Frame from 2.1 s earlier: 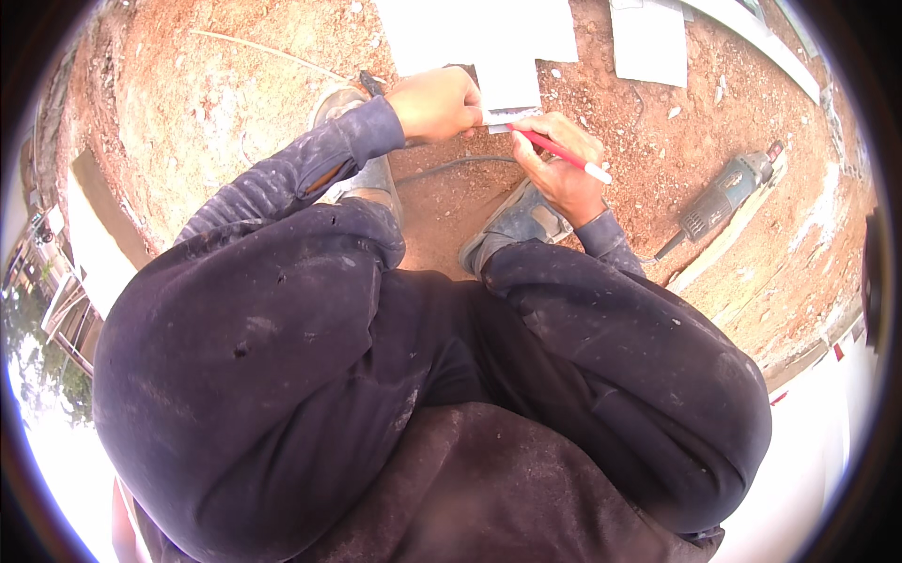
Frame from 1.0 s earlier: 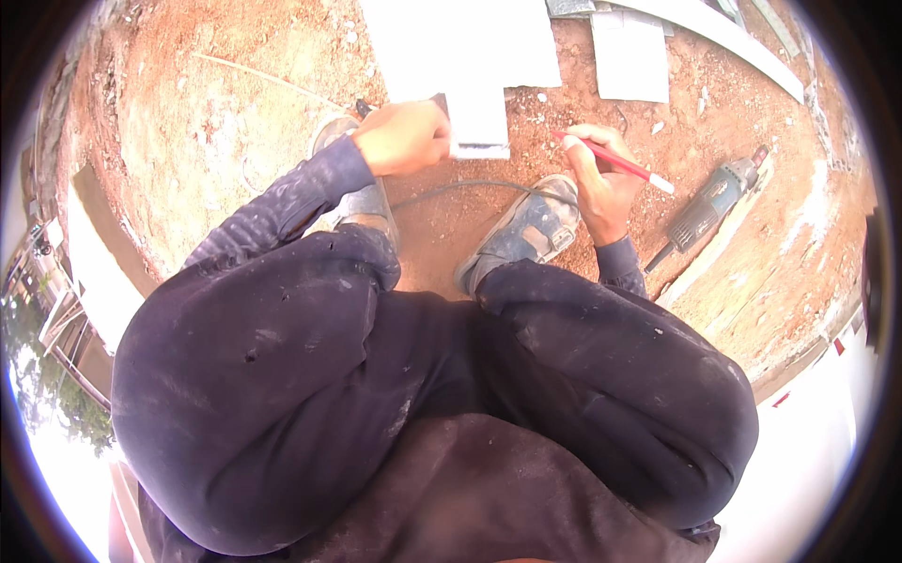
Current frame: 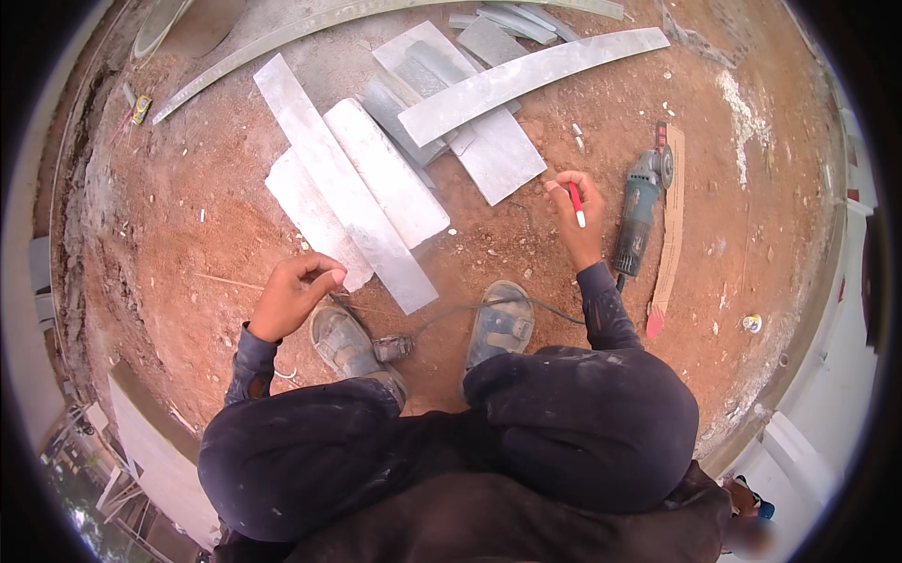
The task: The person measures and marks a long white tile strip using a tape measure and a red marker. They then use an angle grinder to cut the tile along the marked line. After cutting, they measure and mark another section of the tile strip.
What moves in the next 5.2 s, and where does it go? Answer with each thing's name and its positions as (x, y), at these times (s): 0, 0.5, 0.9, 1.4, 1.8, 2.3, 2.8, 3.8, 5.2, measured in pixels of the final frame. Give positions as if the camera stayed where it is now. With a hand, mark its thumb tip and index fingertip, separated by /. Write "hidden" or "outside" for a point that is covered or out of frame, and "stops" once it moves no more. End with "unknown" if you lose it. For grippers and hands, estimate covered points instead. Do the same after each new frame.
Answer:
red marker with white end: (575, 200) (564, 207) (576, 195) (611, 128) (679, 146) (711, 163) (716, 163) (709, 164) hidden
long grey tile strip with ribbed back: (533, 70) (540, 61) (554, 63) (576, 83) (618, 102) (670, 119) (674, 112) (674, 101) (702, 118)
left hand: (344, 274)/(343, 274) (439, 140)/(416, 101) (445, 134)/(424, 103) (508, 169)/(478, 121) (656, 243)/(632, 151) (744, 228)/(727, 161) (749, 209)/(733, 157) (738, 191)/(705, 146) (772, 217)/(747, 164)
right hand: (551, 187)/(555, 182) (546, 191)/(549, 191) (559, 178)/(561, 177) (597, 97)/(583, 91) (664, 102)/(650, 89) (698, 106)/(672, 87) (706, 106)/(680, 83) (710, 108)/(683, 80) (737, 130)/(712, 98)

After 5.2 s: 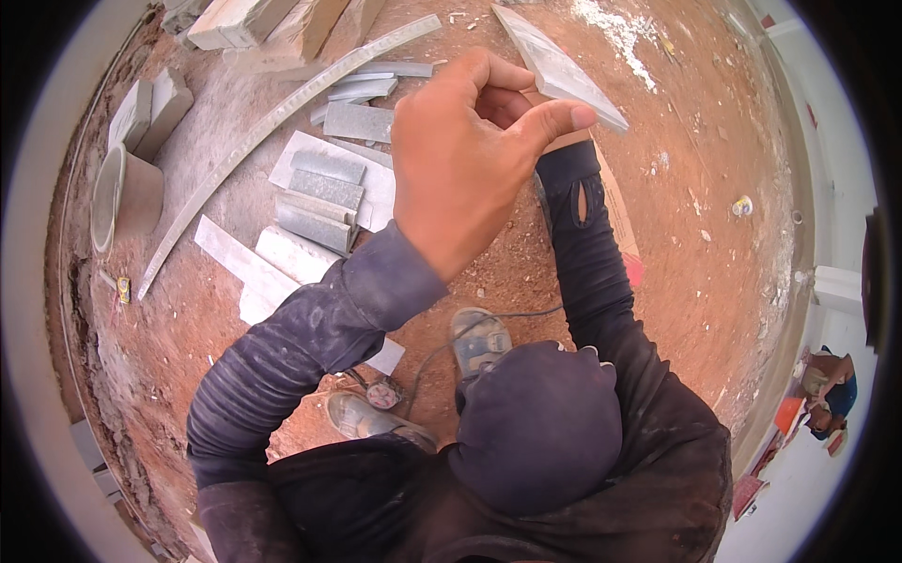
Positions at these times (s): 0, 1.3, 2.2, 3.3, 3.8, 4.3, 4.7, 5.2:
red marker with white end: hidden (372, 277) outside (423, 349) (434, 348) (457, 371) stops
long grey tile strip with ribbed back: (552, 66) (269, 256) hidden (248, 315) (277, 318) (301, 332) stops
left hand: (588, 122)/(532, 97) (206, 225)/(240, 213) (34, 220)/(30, 220) (186, 313)/(185, 299) (207, 283)/(214, 276) (220, 283)/(227, 278) stops
right hand: (579, 54)/(536, 45) (336, 295)/(316, 255) outside/(285, 9) (391, 353)/(388, 334) (411, 353)/(409, 332) (433, 388)/(442, 384) stops

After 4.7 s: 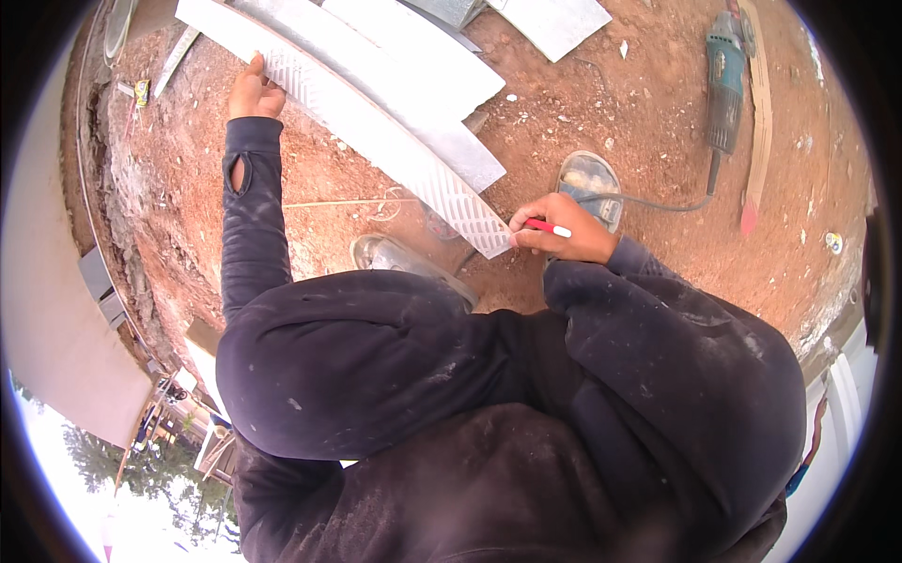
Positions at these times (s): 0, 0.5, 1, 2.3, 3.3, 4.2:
long grey tile strip with ribbed back: (359, 122) (360, 121) (362, 121) (338, 92) (353, 96) (360, 112)
left hand: (253, 57)/(265, 53) (251, 59)/(262, 56) (253, 55)/(263, 54) (269, 34)/(277, 28) (275, 29)/(284, 24) (259, 34)/(268, 28)

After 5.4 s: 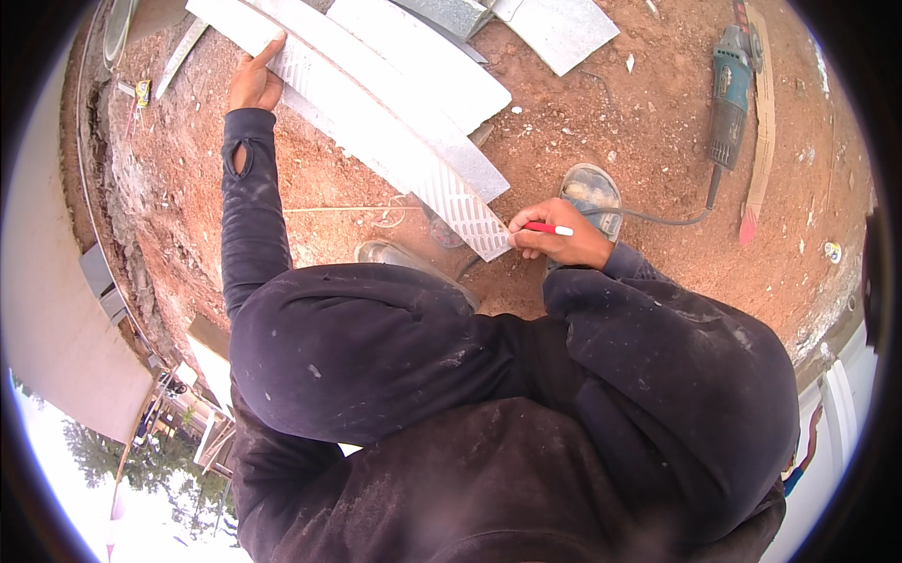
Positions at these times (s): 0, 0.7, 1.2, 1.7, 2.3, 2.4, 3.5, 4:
red marker with white end: (544, 228) (545, 226) (547, 226) (544, 225) (545, 227) (545, 227) (625, 137) outside
long grey tile strip with ribbed back: (365, 121) (343, 101) (344, 101) (342, 102) (368, 120) (367, 120) (357, 103) (342, 86)
left hand: (276, 41)/(271, 35) (288, 40)/(277, 34) (288, 38)/(279, 33) (287, 40)/(277, 34) (280, 37)/(275, 32) (279, 37)/(274, 32) (292, 36)/(283, 31) (298, 37)/(283, 32)
right hand: (516, 238)/(514, 241) (518, 237)/(518, 241) (519, 238)/(517, 241) (516, 237)/(515, 242) (516, 239)/(516, 240) (515, 239)/(515, 240) (584, 135)/(560, 144) outside

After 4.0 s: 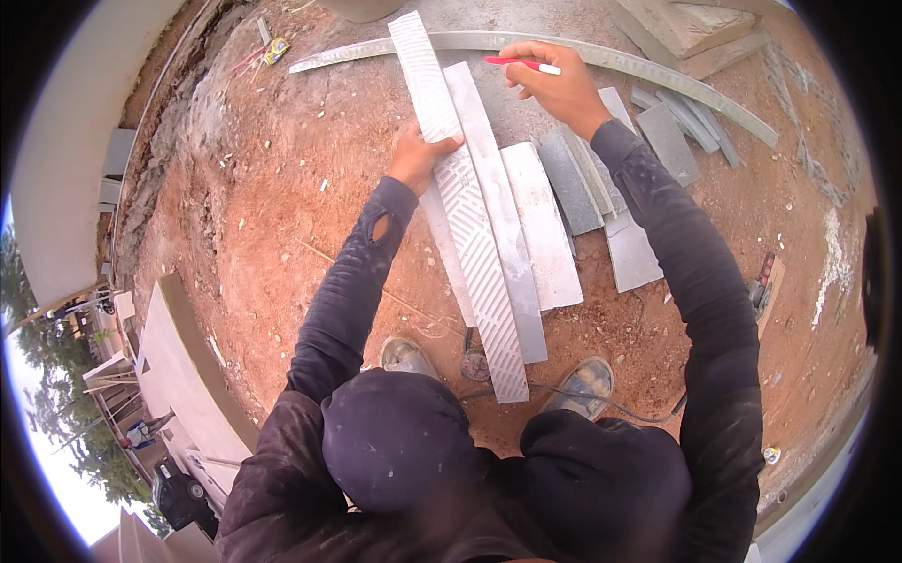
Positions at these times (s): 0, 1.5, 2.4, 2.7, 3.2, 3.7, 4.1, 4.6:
red marker with white end: (521, 63) (467, 57) (571, 319) (554, 348) (538, 334) hidden hidden hidden
long grey tile strip with ribbed back: (464, 204) (466, 200) (462, 241) (464, 242) (467, 248) (464, 249) (463, 246) (454, 238)
left hand: (460, 140)/(446, 121) (463, 141)/(448, 122) (448, 131)/(447, 112) (431, 125)/(433, 116) (427, 123)/(428, 116) (425, 121)/(425, 114) (422, 119)/(424, 113) (434, 124)/(434, 116)
right hand: (510, 68)/(507, 67) (453, 62)/(457, 67) (534, 341)/(556, 319) (518, 406)/(545, 354) (524, 385)/(545, 346) (524, 367)/(540, 336) (505, 363)/(522, 337) unknown

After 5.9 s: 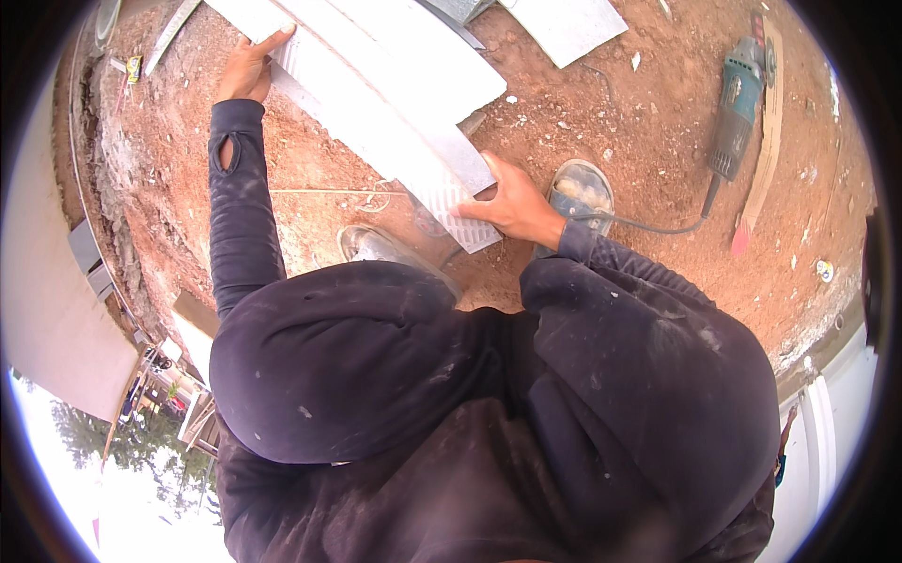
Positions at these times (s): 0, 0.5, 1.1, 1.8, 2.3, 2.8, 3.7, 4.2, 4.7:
red marker with white end: hidden hidden hidden hidden hidden hidden (510, 177) (558, 150) (494, 230)
long grey tile strip with ribbed back: (355, 103) (356, 104) (340, 82) (347, 92) (360, 104) (363, 104) (357, 104) (362, 102) (355, 105)
right hand: (456, 208)/(466, 171) (458, 209)/(467, 170) (463, 206)/(470, 170) (469, 201)/(478, 176) (509, 181)/(498, 170) (501, 167)/(515, 166) (513, 172)/(503, 164) (562, 153)/(552, 138) (496, 245)/(492, 232)

